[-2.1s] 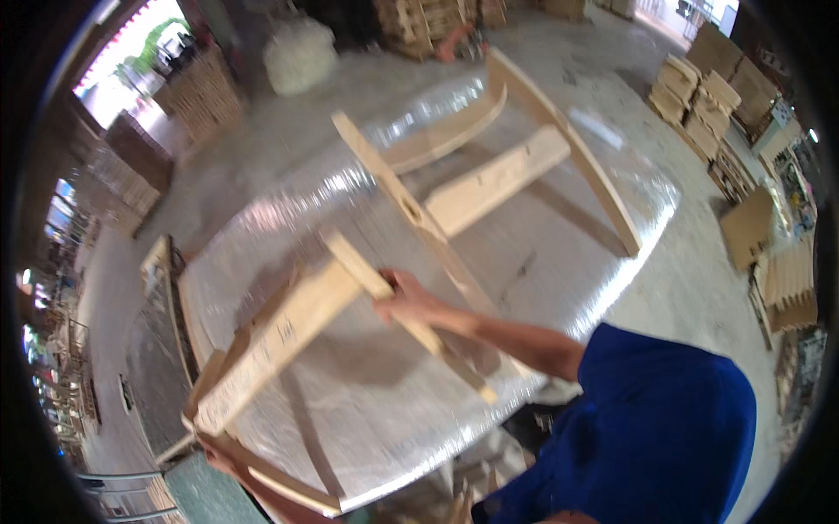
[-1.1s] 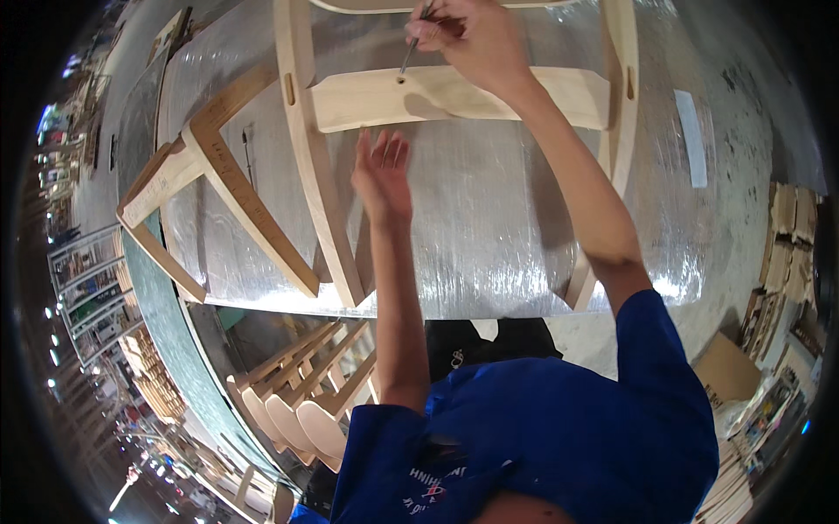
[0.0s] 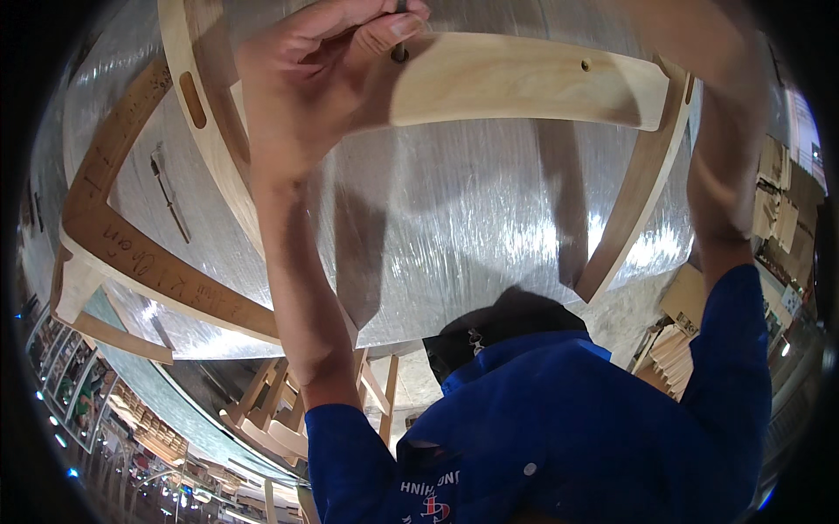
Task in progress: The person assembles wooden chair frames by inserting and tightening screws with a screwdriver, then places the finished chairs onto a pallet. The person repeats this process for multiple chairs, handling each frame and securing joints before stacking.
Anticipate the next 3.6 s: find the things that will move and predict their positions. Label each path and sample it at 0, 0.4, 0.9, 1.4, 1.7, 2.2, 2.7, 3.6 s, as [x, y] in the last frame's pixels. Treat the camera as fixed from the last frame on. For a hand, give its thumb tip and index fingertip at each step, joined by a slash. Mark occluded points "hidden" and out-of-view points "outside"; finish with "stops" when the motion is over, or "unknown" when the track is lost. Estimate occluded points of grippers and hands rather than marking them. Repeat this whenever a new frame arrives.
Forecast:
L-shaped hex key screwdriver: [400, 16] outside outside outside outside outside outside hidden
left hand: [402, 26]/[409, 8] [409, 29]/[416, 11] [401, 3]/outside outside [427, 2]/outside outside [418, 20]/[424, 5] [386, 438]/[383, 434]
right hand: [583, 5]/outside [633, 15]/outside [653, 3]/outside outside outside outside unknown

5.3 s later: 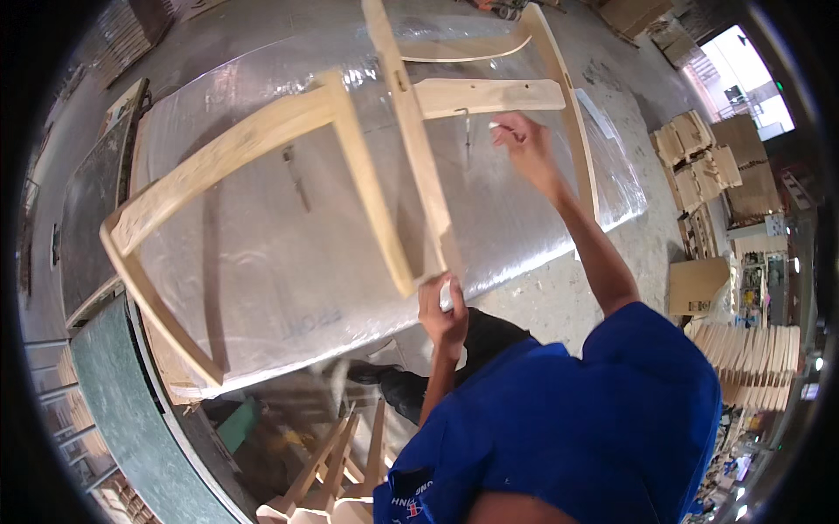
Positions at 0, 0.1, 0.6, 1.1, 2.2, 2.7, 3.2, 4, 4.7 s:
wooden chair back frame with curved backrest: [488, 96] [488, 96] [488, 96] [488, 96] [488, 96] [488, 95] [620, 325] [690, 470] [678, 520]
small piece of white chalk: [494, 126] [496, 102] [472, 88] [474, 84] hidden hidden hidden hidden hidden
left hand: [445, 285]/[432, 274] [448, 217]/[421, 202] [435, 195]/[411, 188] [475, 151]/[460, 136] [353, 289]/[353, 292] [417, 125]/[413, 133] [611, 478]/[563, 472] [737, 443]/[723, 458] [713, 492]/[703, 505]
right hand: [483, 143]/[478, 136] [498, 103]/[499, 99] [472, 89]/[474, 90] [485, 89]/[481, 88] [472, 118]/[469, 111] [573, 98]/[557, 103] [668, 212]/[660, 182] [616, 523]/outside outside

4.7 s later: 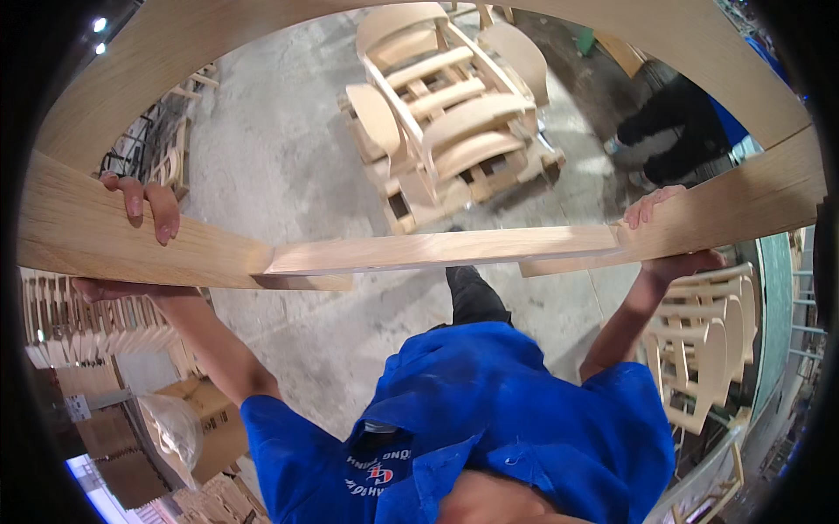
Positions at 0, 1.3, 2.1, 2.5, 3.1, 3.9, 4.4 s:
wooden chair back frame with curved backrest: [443, 250] [324, 33] [336, 5] [405, 21] [415, 39] [413, 38] [409, 47]
right hand: [720, 262]/[661, 190] outside [365, 65]/[382, 65] [393, 90]/[408, 92] [397, 118]/[411, 119] [400, 120]/[408, 122] [393, 125]/[410, 128]

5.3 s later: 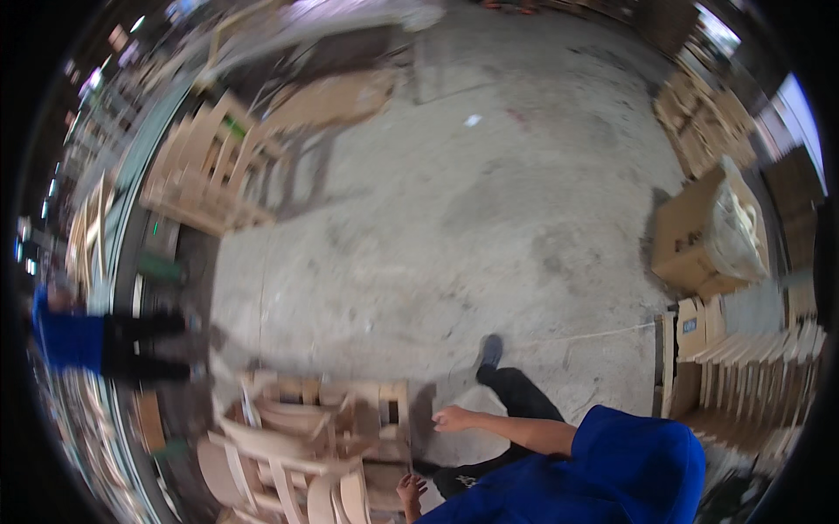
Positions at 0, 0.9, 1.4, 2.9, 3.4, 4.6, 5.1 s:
plastic-lined cardboard box of pale scraps: [708, 236] [708, 236] [728, 247] [691, 197] stops
wooden pallet with black strap tied on: hidden [740, 184] [740, 184] [753, 211] [763, 151] [651, 54] [651, 48]
left hand: [413, 468]/[408, 464] [644, 87]/[641, 87] [727, 163]/[726, 163] [734, 207]/[734, 207] [749, 167]/[749, 172] [674, 98]/[661, 96] [669, 90]/[669, 102]
right hand: [434, 427]/[431, 416] [696, 189]/[697, 196] [725, 208]/[725, 211] [743, 236]/[744, 243] [765, 202]/[766, 211] [679, 82]/[670, 79] [655, 65]/[637, 62]

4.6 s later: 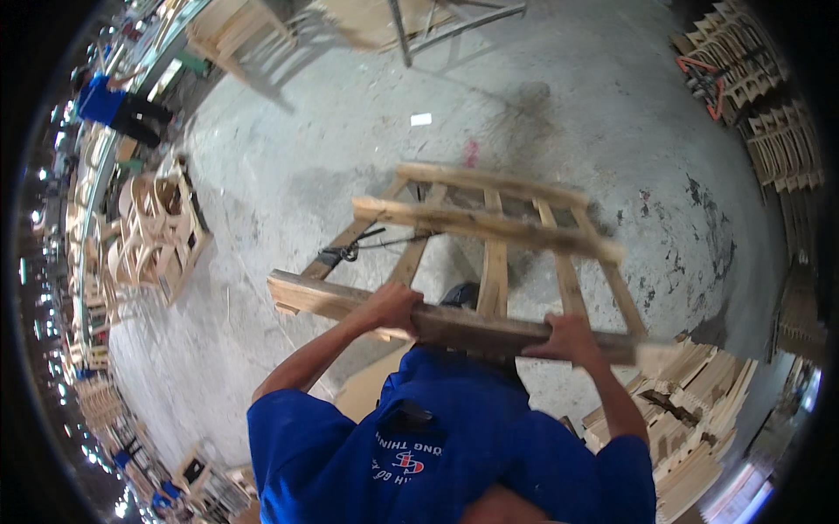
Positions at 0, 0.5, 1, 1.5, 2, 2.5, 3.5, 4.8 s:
wooden pallet with black strap tied on: [478, 242] [348, 223] [296, 189] [274, 190] [341, 168] [476, 137] [388, 105] [317, 86]
left hand: [415, 338]/[413, 306] [314, 304]/[290, 305] [218, 261]/[213, 264] [191, 276]/[193, 273] [197, 284]/[197, 270] [348, 179]/[345, 176] [344, 93]/[359, 107] [196, 103]/[200, 106]
right hand: [527, 356]/[554, 329] [413, 262]/[420, 217] [255, 110]/[274, 81] [319, 91]/[321, 66] [506, 118]/[493, 109] [624, 73]/[626, 75] [356, 173]/[362, 193] [281, 107]/[279, 115]

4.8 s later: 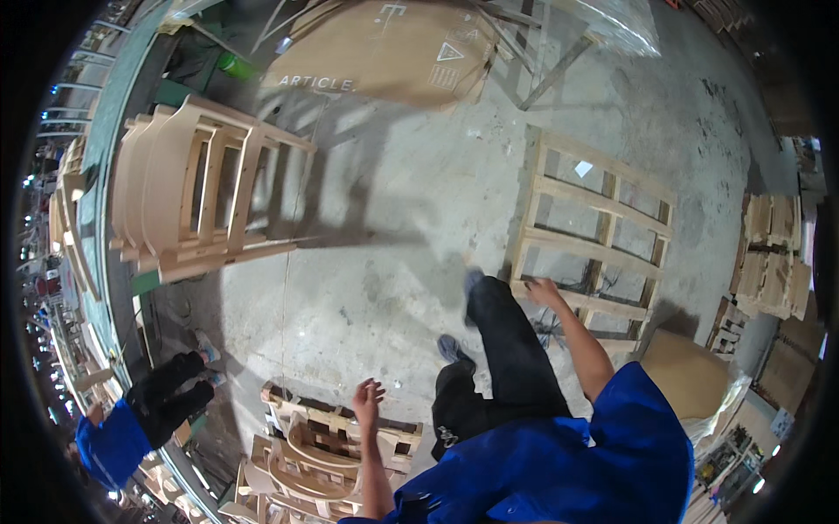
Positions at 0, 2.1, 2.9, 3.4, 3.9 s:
flat cardboard sheet printed ARTICLE: [387, 52] [361, 66] [379, 314] [598, 457] [740, 394]
left hand: [372, 384]/[374, 379] [286, 164]/[294, 170] [380, 190]/[387, 187] [708, 322]/[703, 310] [804, 259]/[802, 257]
right hand: [524, 280]/[527, 291] [420, 128]/[418, 128] outside outside outside

